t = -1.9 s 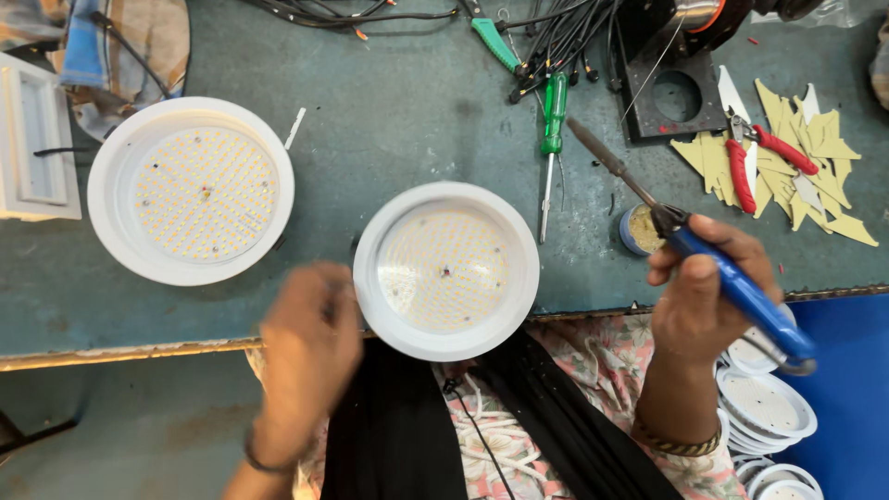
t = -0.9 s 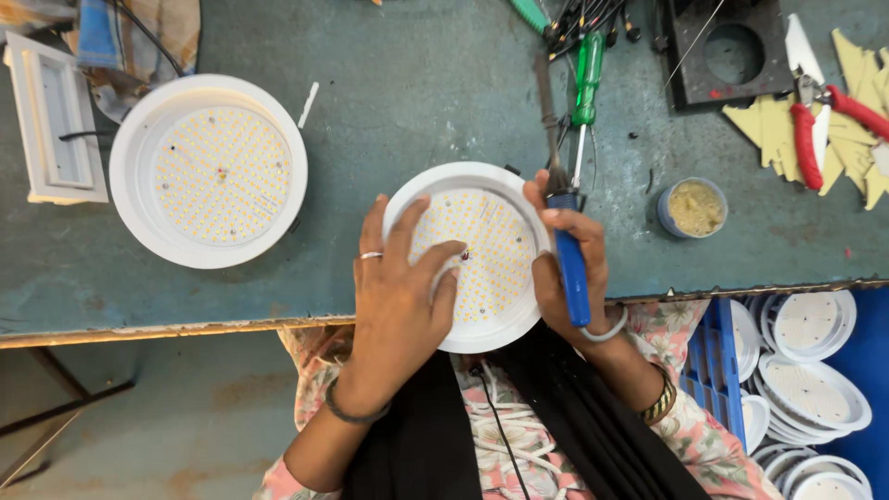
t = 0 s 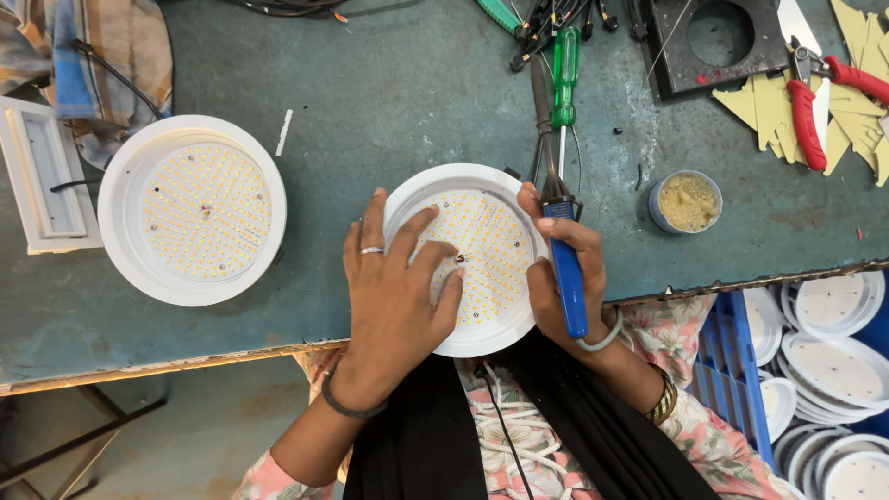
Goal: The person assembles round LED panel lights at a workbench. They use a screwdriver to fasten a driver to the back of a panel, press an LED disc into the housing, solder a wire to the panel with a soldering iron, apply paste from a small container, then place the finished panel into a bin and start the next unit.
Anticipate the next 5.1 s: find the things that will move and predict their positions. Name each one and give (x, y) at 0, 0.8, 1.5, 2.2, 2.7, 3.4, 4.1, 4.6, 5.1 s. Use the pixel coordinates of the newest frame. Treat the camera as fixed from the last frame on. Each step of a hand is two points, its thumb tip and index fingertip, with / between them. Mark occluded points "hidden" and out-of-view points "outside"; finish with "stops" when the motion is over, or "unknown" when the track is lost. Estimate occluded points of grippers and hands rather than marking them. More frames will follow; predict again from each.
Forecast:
blue soldering iron: (560, 229) (558, 231) (558, 230) (557, 226) (616, 250) (659, 289) (640, 277) (663, 283) (647, 286)
right hand: (543, 259)/(544, 227) (539, 262)/(544, 229) (539, 260)/(545, 228) (538, 259)/(544, 225) (594, 275)/(620, 239) (616, 277)/(624, 266) (583, 266)/(586, 256) (603, 266)/(608, 256) (589, 271)/(594, 264)

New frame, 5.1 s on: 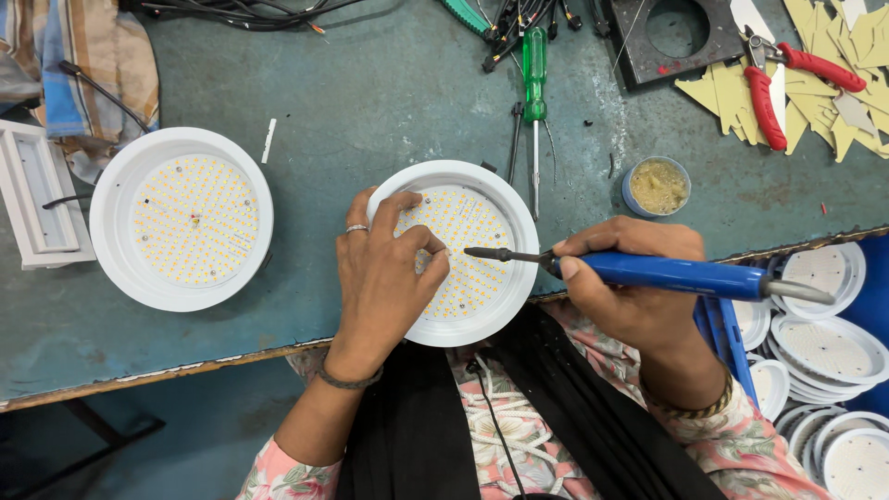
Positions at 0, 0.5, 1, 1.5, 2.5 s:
blue soldering iron: (621, 268) (590, 265) (586, 264) (624, 261) (665, 229)
left hand: (440, 257)/(432, 255) (438, 257)/(432, 253) (439, 256)/(433, 253) (438, 257)/(430, 254) (397, 218)/(382, 187)
right hand: (565, 258)/(571, 250) (538, 256)/(542, 247) (532, 258)/(539, 246) (570, 248)/(574, 240) (645, 234)/(660, 205)

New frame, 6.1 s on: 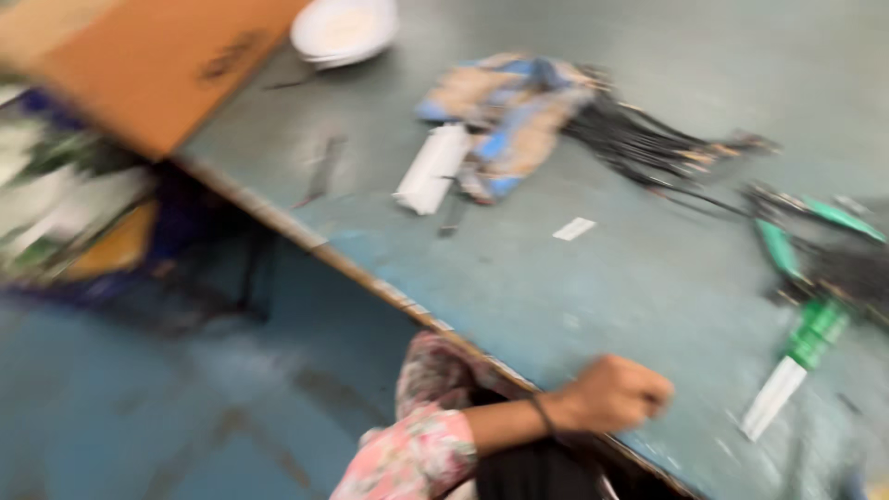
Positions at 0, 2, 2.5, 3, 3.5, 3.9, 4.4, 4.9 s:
round white LED panel: hidden hidden outside outside outside outside (526, 324) (549, 335)
green-handled screwdriver: (800, 356) (800, 356) (800, 356) (800, 356) (800, 356) (800, 356) (792, 365) (801, 386)
left hand: (650, 401)/(656, 408) (560, 371)/(566, 383) unknown
right hand: (888, 406)/outside outside outside outside outside outside (824, 386)/(781, 352) (787, 427)/(816, 380)

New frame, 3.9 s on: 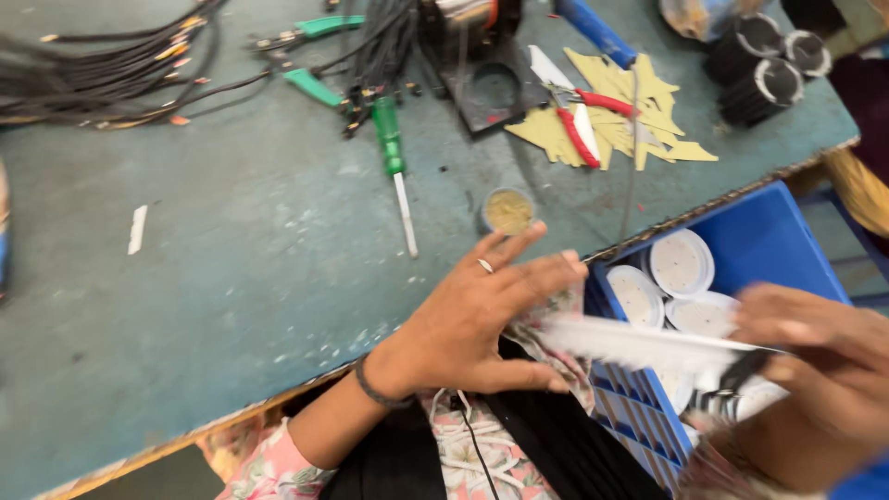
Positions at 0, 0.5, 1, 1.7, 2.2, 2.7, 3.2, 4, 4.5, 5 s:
round white LED panel: (646, 344) (184, 351) (217, 335) (260, 343) (286, 347) (281, 342) (288, 344) (212, 348) (224, 342) (222, 332)
green-handled screwdriver: (396, 167) (398, 160) (390, 181) (400, 324) (420, 342) (417, 333) (446, 331) (439, 336) (355, 179) (355, 180)
left hand: (547, 380)/(567, 280) (200, 418)/(168, 363) (238, 388)/(222, 356) (291, 403)/(279, 375) (321, 417)/(324, 395) (317, 412)/(320, 385) (323, 413)/(327, 398) (237, 401)/(217, 367) (209, 398)/(195, 358) (211, 387)/(208, 346)
right hand: (768, 362)/(775, 324) (423, 156)/(385, 157) (412, 216)/(393, 167) (442, 346)/(381, 322) (472, 367)/(405, 333) (474, 355)/(408, 326) (498, 345)/(413, 329) (451, 337)/(411, 312) (359, 186)/(341, 158) unknown

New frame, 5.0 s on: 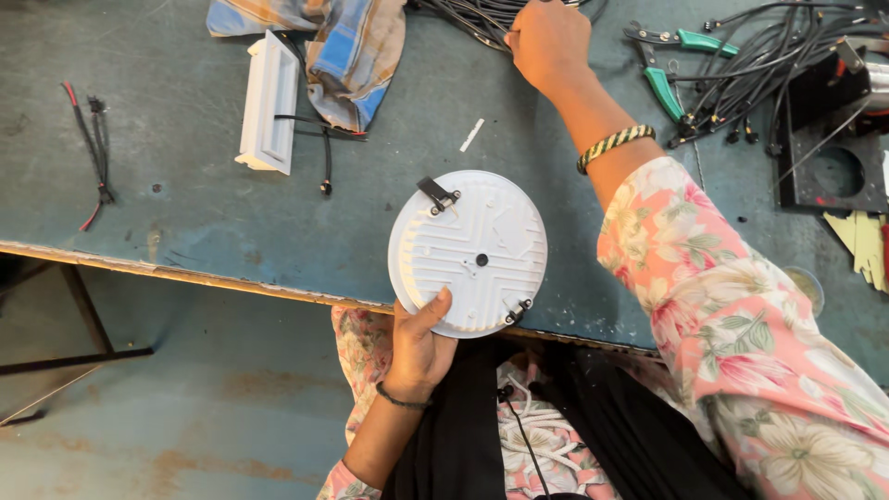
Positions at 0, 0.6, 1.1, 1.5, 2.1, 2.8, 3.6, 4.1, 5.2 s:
round white LED panel: (468, 254) (467, 255) (466, 264) (460, 279) (471, 278) (479, 290) (535, 321) (578, 350) (463, 281)
green-handled screwdriver: (667, 196) (668, 197) (668, 197) (649, 187) (643, 325) (626, 339) (626, 393) hidden (648, 177)
short black cable with connector: hidden (659, 124) (631, 273) (714, 303) stops
left hand: (446, 292)/(445, 257) (445, 292)/(443, 256) (451, 309)/(438, 265) (465, 341)/(437, 290) (482, 339)/(473, 306) (493, 357)/(486, 326) (529, 394)/(530, 361) (555, 424)/(592, 398) (441, 330)/(424, 280)

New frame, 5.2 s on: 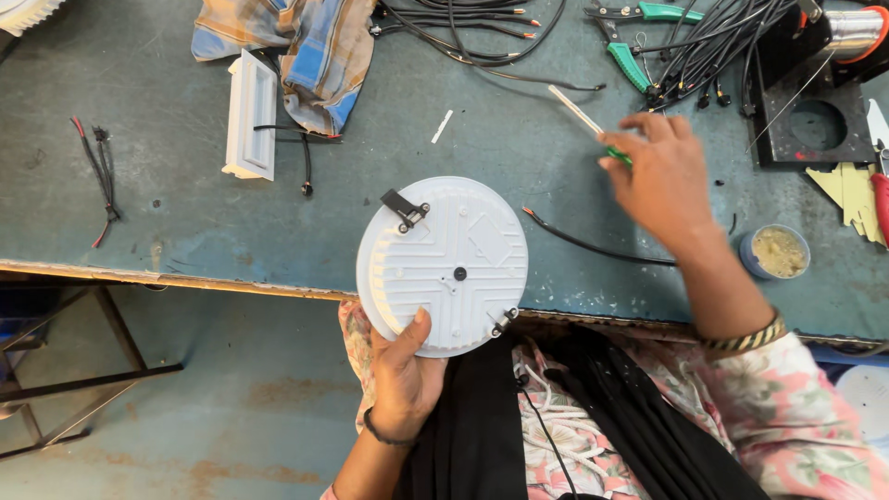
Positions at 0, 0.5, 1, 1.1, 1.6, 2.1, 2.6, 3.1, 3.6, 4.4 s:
round white LED panel: (443, 267) (437, 264) (463, 256) (467, 257) (471, 260) (475, 261) (476, 261) (549, 306) (623, 338) (581, 290)
short black cable with connector: (608, 253) (631, 232) (645, 260) (646, 265) (661, 269) (678, 268) (676, 275) hidden hidden hidden
left hand: (423, 314)/(407, 269) (437, 318)/(407, 271) (469, 311)/(455, 278) (474, 313)/(463, 283) (484, 319)/(477, 297) (488, 320)/(484, 301) (490, 322)/(485, 301) (537, 367)/(557, 340) (575, 417)/(631, 401) (560, 359)/(604, 333)
right hand: (601, 164)/(598, 144) (543, 226)/(550, 222) (543, 280)/(542, 267) (541, 285)/(541, 277) (535, 281)/(542, 275) (530, 286)/(541, 280) (523, 284)/(533, 276) (558, 311)/(564, 294) (566, 315)/(566, 297) (563, 307)/(560, 284)

